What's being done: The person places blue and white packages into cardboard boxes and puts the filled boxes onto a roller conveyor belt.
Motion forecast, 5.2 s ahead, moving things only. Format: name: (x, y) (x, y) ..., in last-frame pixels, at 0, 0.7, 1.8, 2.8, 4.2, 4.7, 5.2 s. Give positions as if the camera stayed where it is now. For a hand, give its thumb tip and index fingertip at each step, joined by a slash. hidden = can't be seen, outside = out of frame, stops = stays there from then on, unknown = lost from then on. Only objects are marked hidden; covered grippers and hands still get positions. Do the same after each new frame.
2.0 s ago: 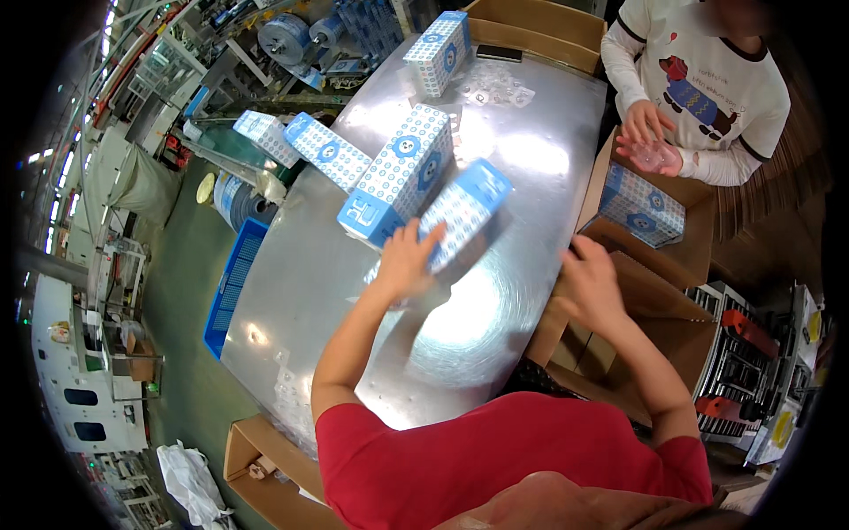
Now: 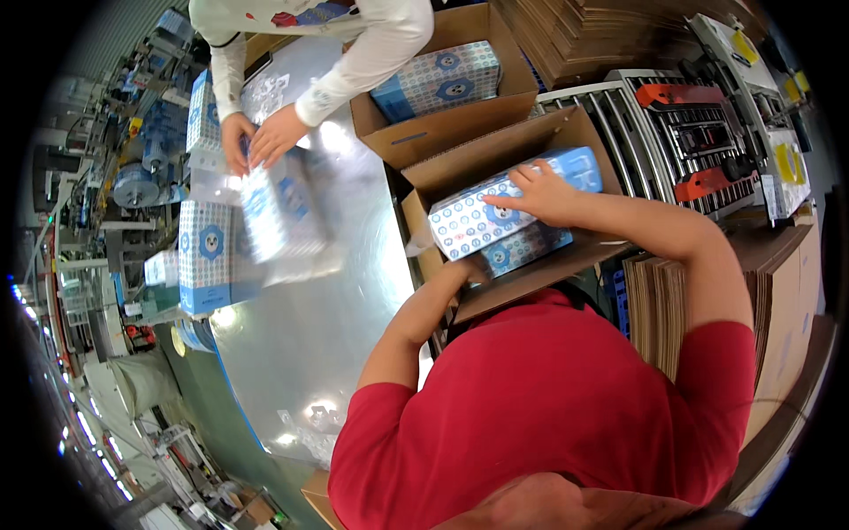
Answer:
blue and white package: (515, 205) (510, 218) (491, 222) stops
blue and white package: (524, 249) (494, 261) (494, 261) (494, 261) hidden hidden hidden
blue and white package: (162, 269) (162, 269) (177, 276) (297, 288) (514, 191) (492, 207) (491, 202)
blue and white package: hidden (105, 304) (105, 304) (250, 258) (513, 270) stops
left hand: (495, 282)/(489, 266) (272, 293)/(253, 287) (229, 223)/(230, 218) (297, 278)/(296, 273) (505, 235)/(498, 205) (415, 367)/(398, 359) (334, 406)/(314, 416)
right hand: (537, 212)/(487, 198) (511, 253)/(491, 231) (546, 220)/(533, 190) (392, 274)/(342, 267) (542, 210)/(504, 200) (516, 234)/(485, 206) (508, 214)/(493, 195)

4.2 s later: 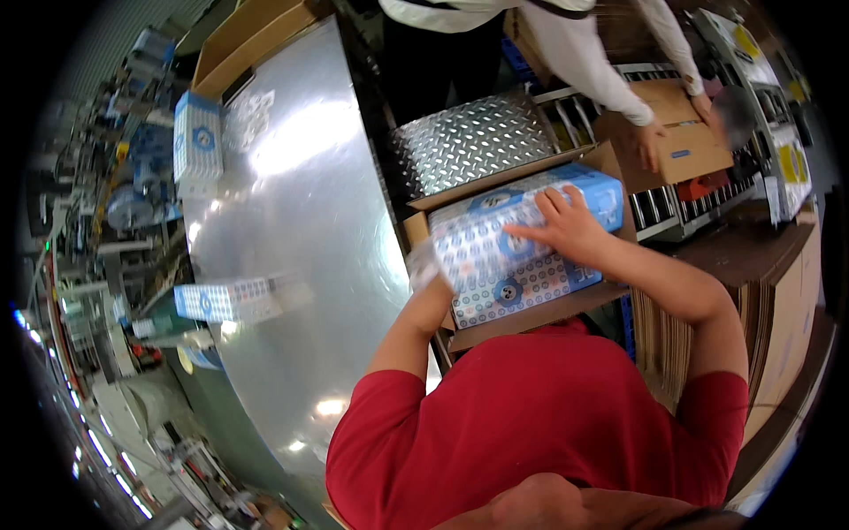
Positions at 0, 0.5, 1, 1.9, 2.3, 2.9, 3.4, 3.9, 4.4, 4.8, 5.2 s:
blue and white package: (524, 225) (499, 217) (498, 211) stops
clear plastic handle tabs: hidden hidden (345, 445) (369, 393) (370, 399) (357, 385) (344, 378) (347, 377) (397, 365) (388, 360) (396, 386)
left hand: (510, 249)/(502, 217) (426, 384)/(408, 377) (347, 420)/(328, 431) (336, 399)/(325, 394) (379, 396)/(348, 393) (376, 371)/(357, 373) (367, 367)/(348, 367) (351, 373)/(344, 378) (362, 371)/(367, 370) (355, 353)/(358, 358) (357, 406)/(361, 403)
right hand: (549, 230)/(511, 223) (520, 244)/(487, 216) (511, 225)/(495, 204) (540, 218)/(528, 200) (531, 213)/(516, 196) (558, 211)/(547, 195) (550, 224)/(538, 208) (549, 227)/(536, 211) (532, 239)/(521, 227) (437, 312)/(432, 306) (422, 371)/(404, 375)

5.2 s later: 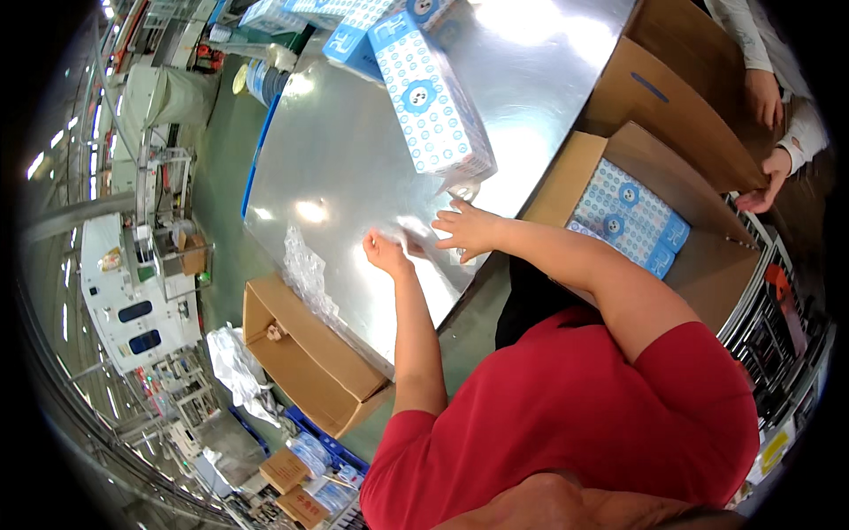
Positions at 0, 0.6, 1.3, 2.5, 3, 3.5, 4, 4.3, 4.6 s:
blue and white package: (424, 99) (424, 99) (424, 99) (474, 182) (521, 167) (764, 310) (774, 333) (691, 223) (662, 195)
blue and white package: (371, 24) (371, 24) (371, 24) (396, 47) (358, 160) (424, 119) (608, 211) (618, 238) (611, 216)
clear plastic handle tabs: (424, 245) (497, 206) hidden hidden hidden hidden hidden hidden hidden
left hand: (373, 231)/(378, 231) (467, 204)/(469, 201) (594, 212)/(592, 201) (391, 44)/(384, 2) (346, 153)/(367, 161) (429, 143)/(446, 84) (636, 243)/(661, 224) (613, 239)/(630, 230) (610, 202)/(628, 176)
right hand: (461, 255)/(443, 243) (528, 212)/(533, 205) (613, 227)/(616, 204) (488, 209)/(450, 167) (588, 226)/(612, 144) (759, 340)/(763, 306) (755, 377)/(765, 338) (678, 274)/(697, 222) (643, 248)/(664, 206)

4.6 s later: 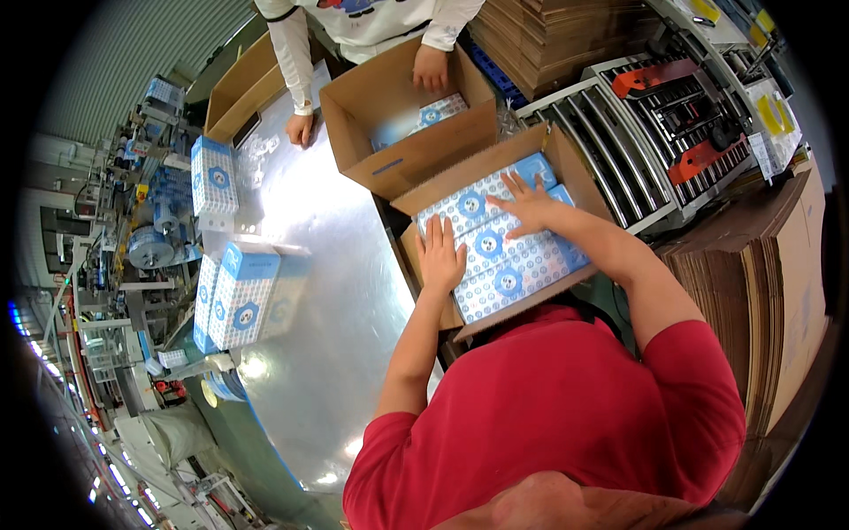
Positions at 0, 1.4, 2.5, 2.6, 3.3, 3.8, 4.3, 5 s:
brown cardboard box: (501, 236) (546, 213) (682, 88) (694, 85) (702, 101) hidden hidden hidden
brown cardboard box: hidden (794, 297) (794, 297) (794, 297) (789, 293) (687, 259) (571, 99) (542, 183)
left hand: (463, 249)/(450, 222) (500, 180)/(501, 152) (629, 114)/(600, 101) (639, 106)/(612, 92) (493, 293)/(484, 296) (590, 220)/(595, 217) (463, 275)/(460, 256) (461, 195)/(446, 186)
right hand: (516, 238)/(492, 201) (574, 213)/(602, 164) (654, 111)/(659, 94) (654, 128)/(657, 112) (759, 257)/(770, 243) (610, 300)/(615, 278) (734, 211)/(736, 204) (622, 218)/(632, 195)

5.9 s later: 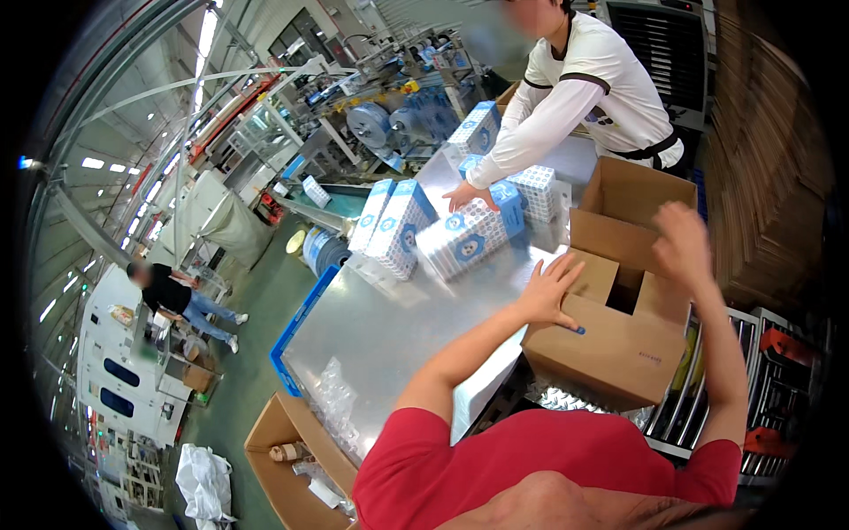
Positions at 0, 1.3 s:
brown cardboard box: (610, 325) (640, 340)
left hand: (570, 325)/(578, 264) (660, 403)/(670, 376)
right hand: (656, 260)/(657, 237) (669, 384)/(693, 351)

